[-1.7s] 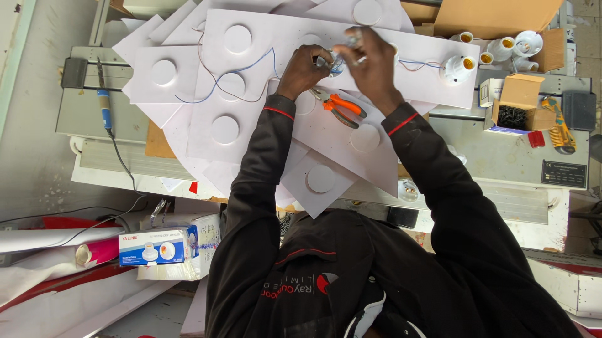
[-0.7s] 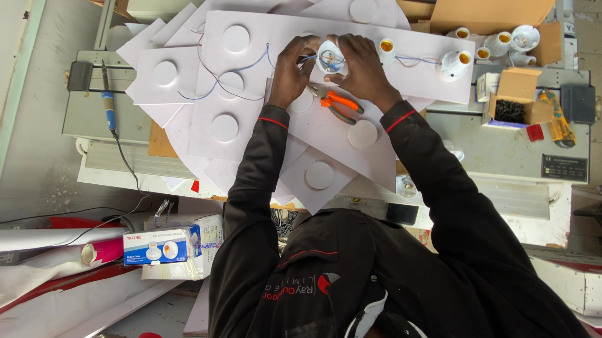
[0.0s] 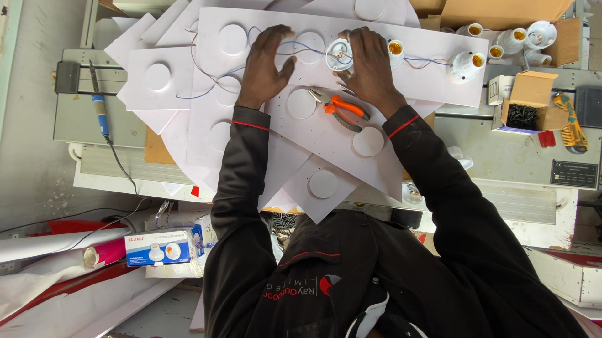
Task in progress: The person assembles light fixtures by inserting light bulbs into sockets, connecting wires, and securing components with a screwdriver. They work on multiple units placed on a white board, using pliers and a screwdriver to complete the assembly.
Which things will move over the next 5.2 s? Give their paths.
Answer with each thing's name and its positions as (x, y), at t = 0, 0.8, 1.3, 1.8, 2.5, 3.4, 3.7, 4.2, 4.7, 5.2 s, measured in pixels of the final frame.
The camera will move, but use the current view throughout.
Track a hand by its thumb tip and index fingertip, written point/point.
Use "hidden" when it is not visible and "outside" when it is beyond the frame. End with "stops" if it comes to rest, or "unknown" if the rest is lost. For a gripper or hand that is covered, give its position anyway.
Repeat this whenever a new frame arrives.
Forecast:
white lamp holder: (340, 54) (310, 35) (308, 44) (309, 43) (307, 46) stops
left hand: (291, 59)/(293, 35) (288, 40)/(300, 28) (314, 62)/(306, 30) (309, 62)/(306, 31) (316, 66)/(309, 32) stops
right hand: (336, 76)/(342, 37) (317, 54)/(317, 12) (332, 56)/(329, 15) (347, 62)/(331, 50) (332, 56)/(325, 50) (339, 58)/(335, 40) (369, 45)/(362, 35) (455, 85)/(446, 78) (492, 109)/(505, 100) (497, 123)/(506, 115)

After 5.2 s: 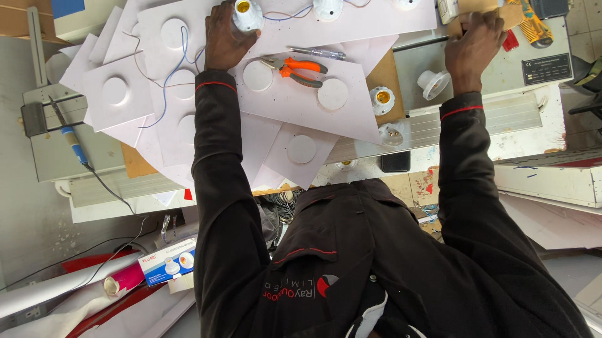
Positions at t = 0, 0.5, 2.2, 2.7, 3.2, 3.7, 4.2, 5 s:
cardboard box of black screws: (480, 14) outside hidden outside stops
right hand: (459, 38)/(464, 26) (436, 7)/outside unknown

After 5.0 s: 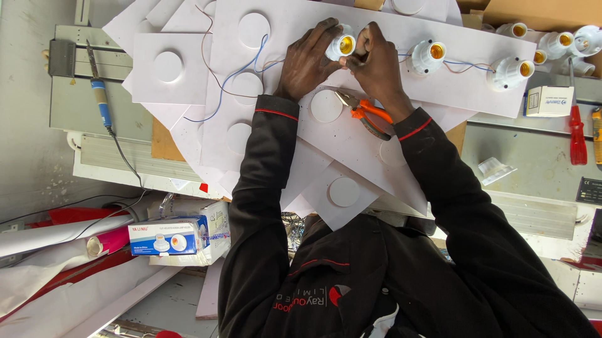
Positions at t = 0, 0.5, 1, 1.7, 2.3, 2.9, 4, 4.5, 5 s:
red-handled screwdriver: (576, 122) (576, 122) (576, 122) (576, 122) (576, 122) (576, 122) (576, 122) (576, 122) (593, 114)
left hand: (351, 61)/(341, 29) (346, 65)/(339, 26) (345, 67)/(338, 25) (341, 62)/(341, 26) (346, 68)/(343, 27) (344, 66)/(341, 31) (340, 67)/(339, 32) (341, 68)/(340, 33) (337, 62)/(335, 29)
right hand: (339, 60)/(361, 48) (349, 57)/(349, 51) (348, 65)/(348, 25) (353, 59)/(353, 32) (352, 63)/(353, 38) (363, 61)/(363, 33) (374, 65)/(371, 42) (515, 85)/(510, 87) (587, 127)/(594, 121)

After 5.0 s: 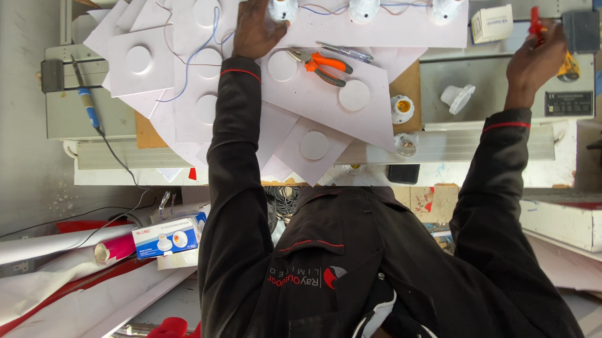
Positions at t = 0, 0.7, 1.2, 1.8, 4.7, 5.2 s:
red-handled screwdriver: (536, 23) outside outside outside outside outside

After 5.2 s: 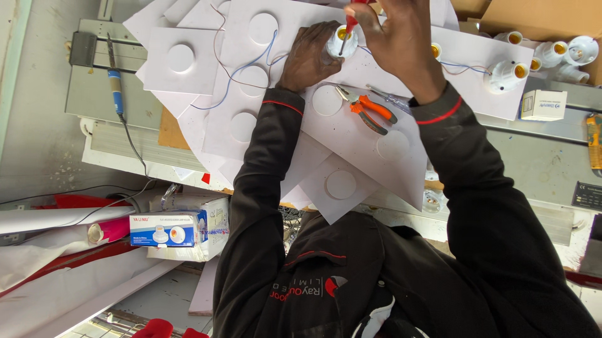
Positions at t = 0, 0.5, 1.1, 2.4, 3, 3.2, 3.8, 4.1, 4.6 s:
red-handled screwdriver: (351, 15) (354, 3) (362, 7) (432, 13) (456, 24) (438, 17) (433, 9) (413, 2) outside
left hand: (339, 61)/(340, 25) (339, 59)/(340, 24) (338, 62)/(335, 23) (347, 60)/(339, 28) (347, 61)/(340, 28) (346, 63)/(338, 30) (350, 56)/(344, 25) (348, 52)/(342, 22) (348, 51)/(341, 22)

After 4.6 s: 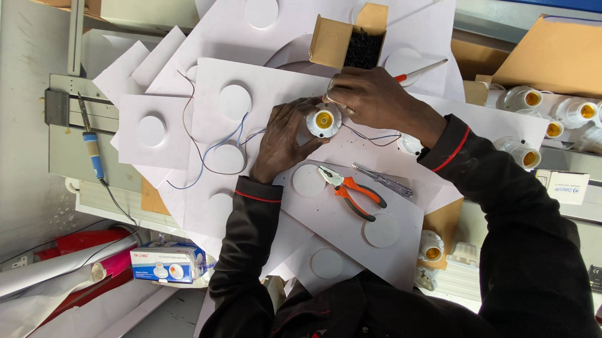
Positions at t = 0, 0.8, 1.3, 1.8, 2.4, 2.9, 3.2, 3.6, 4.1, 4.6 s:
red-handled screwdriver: (401, 78) (400, 81) (401, 82) (377, 81) (361, 74) (354, 80) (354, 83) (349, 80) (352, 84) (347, 75)
right hand: (339, 100)/(342, 105) (338, 104)/(342, 110) (341, 110)/(334, 107) (395, 12)/(395, 37) (376, 0)/(377, 26) (345, 13)/(357, 21) (366, 15)/(376, 28) (359, 11)/(366, 27) (365, 18)/(373, 34) (336, 66)/(337, 49)

